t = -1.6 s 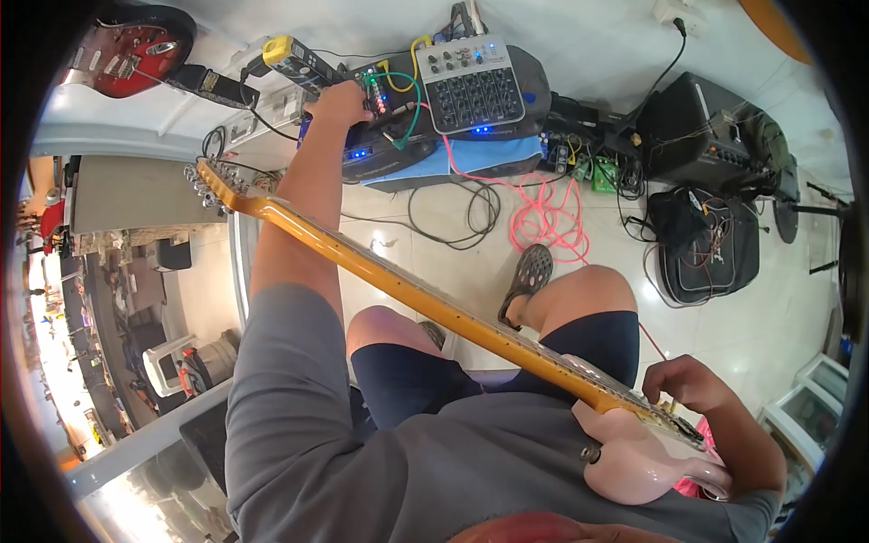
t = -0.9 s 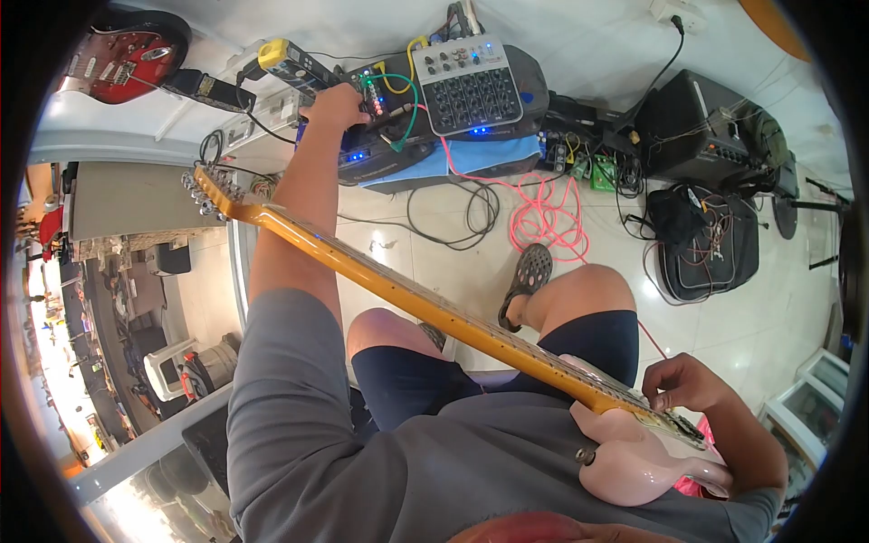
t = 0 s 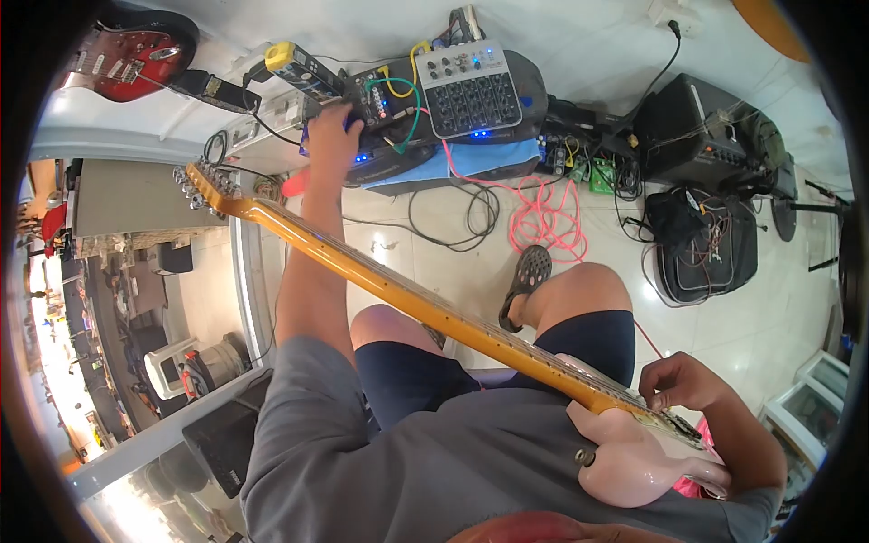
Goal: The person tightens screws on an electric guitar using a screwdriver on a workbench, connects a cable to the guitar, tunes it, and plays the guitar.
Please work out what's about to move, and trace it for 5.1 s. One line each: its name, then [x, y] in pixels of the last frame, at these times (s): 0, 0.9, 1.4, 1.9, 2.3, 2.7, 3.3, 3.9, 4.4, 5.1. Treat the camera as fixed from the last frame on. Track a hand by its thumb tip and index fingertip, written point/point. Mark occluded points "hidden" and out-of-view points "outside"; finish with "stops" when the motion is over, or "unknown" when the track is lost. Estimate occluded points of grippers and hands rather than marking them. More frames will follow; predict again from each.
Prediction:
pink electric guitar: [574, 390] [538, 441] [543, 446] [545, 443] [544, 446] [544, 446] [550, 443] stops
left hand: [360, 128]/[349, 106] [213, 282]/[206, 270] [216, 277]/[213, 266] [210, 274]/[211, 264] [212, 276]/[212, 263] [196, 274]/[195, 257] [199, 272]/[195, 254] [190, 276]/[190, 261] stops
right hand: [650, 410]/[650, 403] [658, 434]/[659, 429] [655, 436]/[659, 429] [649, 437]/[650, 433] [650, 441]/[650, 437] [646, 440]/[650, 434] [647, 435]/[651, 431] [645, 434]/[649, 430] [644, 425]/[646, 421] [644, 422]/[646, 418]

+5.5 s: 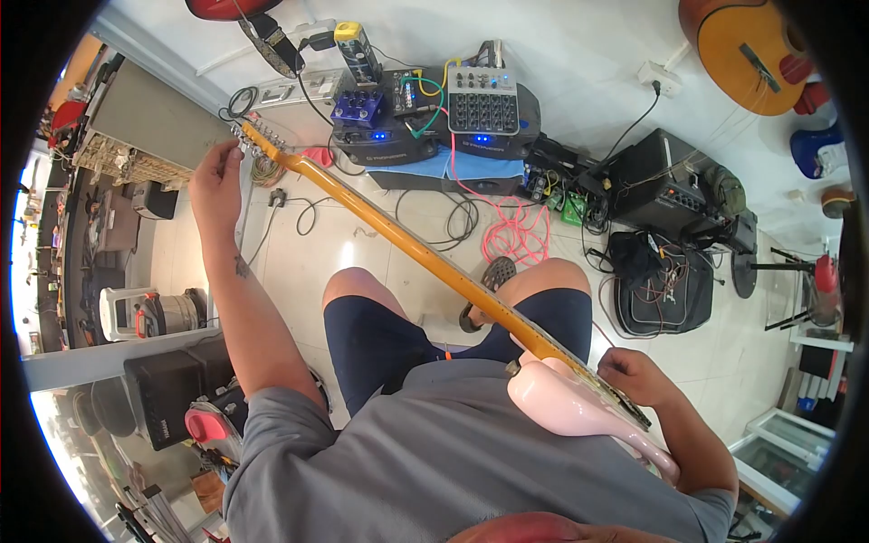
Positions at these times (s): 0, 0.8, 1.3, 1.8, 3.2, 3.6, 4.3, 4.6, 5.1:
pink electric guitar: [525, 337] [528, 338] [522, 334] [518, 325] [510, 319] stops
left hand: [236, 151]/[236, 142] [256, 167]/[262, 162] [229, 147]/[229, 144] [239, 115]/[231, 121] [232, 121]/[233, 121] [238, 117]/[232, 122] stops

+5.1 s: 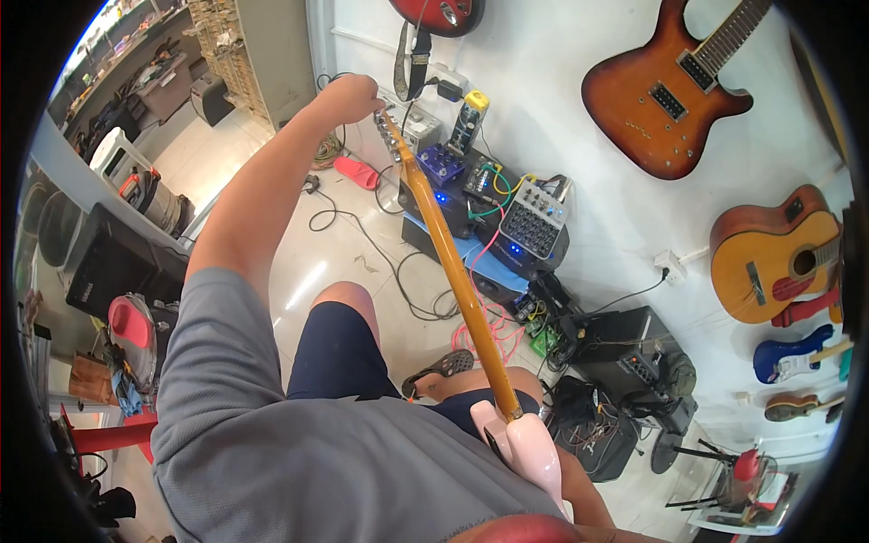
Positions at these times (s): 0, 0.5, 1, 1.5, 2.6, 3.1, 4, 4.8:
pink electric guitar: [498, 386] [498, 387] [509, 405] [506, 407] [503, 404] [493, 410] [509, 403] [524, 442]
left hand: [381, 105]/[366, 103] [380, 97]/[365, 104] [472, 249]/[475, 252] stops

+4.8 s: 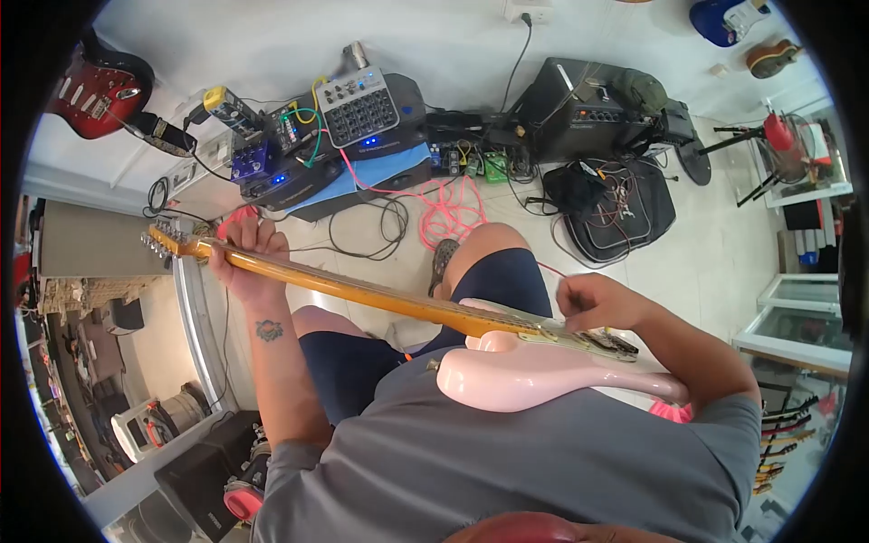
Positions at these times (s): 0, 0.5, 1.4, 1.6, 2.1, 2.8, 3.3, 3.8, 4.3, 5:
pink electric guitar: [496, 339] [478, 332] [357, 292] [348, 287] [345, 278] [350, 278] [377, 294] [470, 354] [501, 356] [500, 351]
left hand: [212, 245]/[236, 252] [213, 254]/[242, 261] [236, 257]/[253, 263] [237, 254]/[253, 260] [252, 247]/[264, 252] [252, 243]/[265, 249] [240, 250]/[255, 254] [211, 255]/[240, 261] [185, 257]/[228, 260] [189, 247]/[228, 246]
right hand: [566, 323]/[559, 320] [456, 201]/[453, 188] [280, 166]/[281, 147] [275, 161]/[280, 144] [269, 125]/[270, 119] [271, 131]/[265, 119] [288, 150]/[294, 142] [516, 324]/[519, 325] [551, 309]/[567, 306] [543, 315]/[548, 319]

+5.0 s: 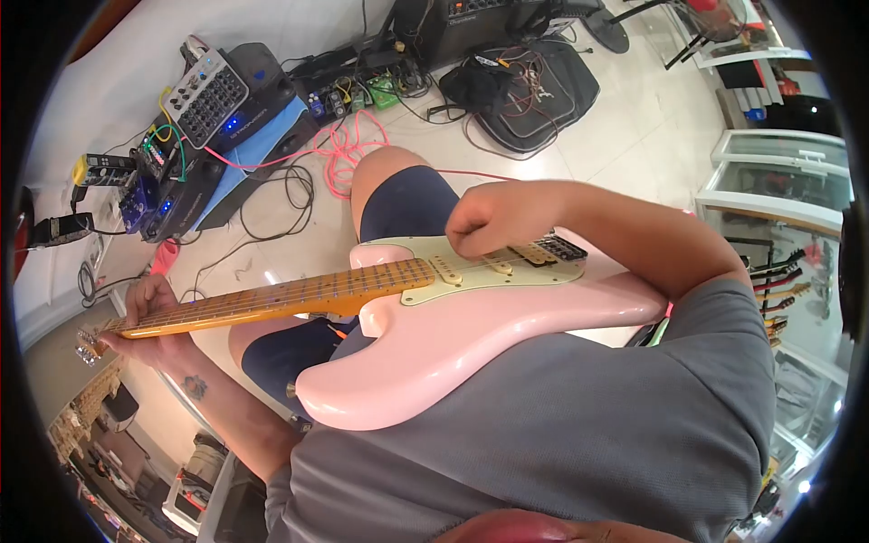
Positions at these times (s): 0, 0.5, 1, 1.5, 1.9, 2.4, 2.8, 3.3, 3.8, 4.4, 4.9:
pink electric guitar: [421, 304] [356, 314] [359, 311] [353, 314] [344, 320] [339, 318] [338, 316] [341, 316] [339, 317] [390, 296] [372, 298]
left hand: [101, 336]/[129, 314] [93, 348]/[116, 318] [107, 373]/[118, 341] [113, 362]/[120, 321] [126, 353]/[150, 325] [114, 344]/[123, 310] [115, 337]/[121, 307] [105, 341]/[109, 312] [97, 329]/[104, 317] [95, 335]/[115, 329] [196, 301]/[226, 279]
right hand: [458, 244]/[469, 244] [463, 255]/[468, 247] [471, 230]/[504, 235] [464, 254]/[470, 244] [478, 228]/[492, 236] [454, 255]/[463, 250] [467, 241]/[484, 248] [464, 254]/[478, 246] [455, 233]/[486, 233] [473, 203]/[481, 202] [468, 242]/[470, 250]

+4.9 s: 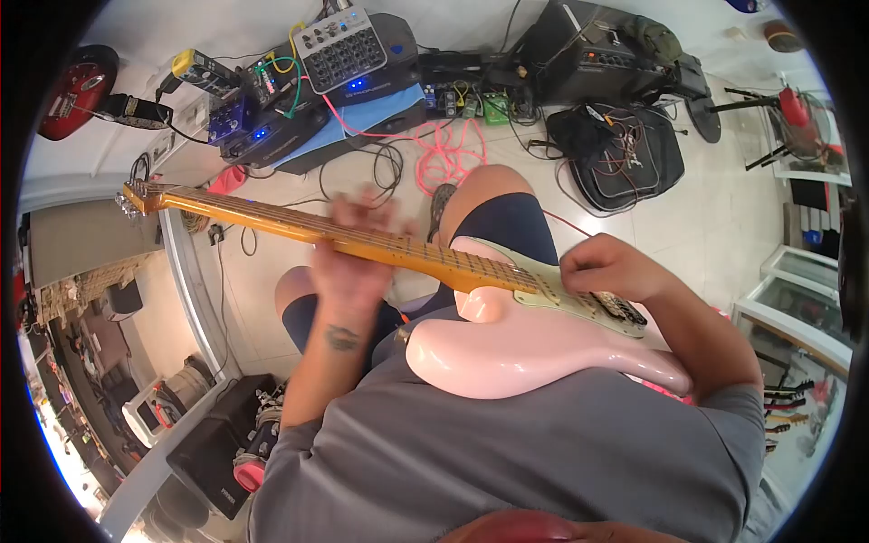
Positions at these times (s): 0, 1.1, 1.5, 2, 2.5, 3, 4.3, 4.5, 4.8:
pink electric guitar: [489, 296] [489, 292] [487, 293] [489, 292] [491, 293] [483, 290] [497, 285] stops
left hand: [316, 235]/[349, 226] [423, 254]/[419, 234] [423, 249]/[407, 229] [354, 246]/[405, 239] [340, 265]/[408, 244] [198, 225]/[239, 204] [363, 226]/[424, 232] [383, 223]/[450, 233] [374, 229]/[449, 235]
right hand: [571, 276]/[569, 284] [569, 276]/[572, 281] [571, 280]/[573, 284] [571, 273]/[574, 276] [584, 275]/[583, 283] [564, 273]/[565, 271] [574, 254]/[570, 263] [576, 259]/[580, 267] [572, 240]/[571, 250]

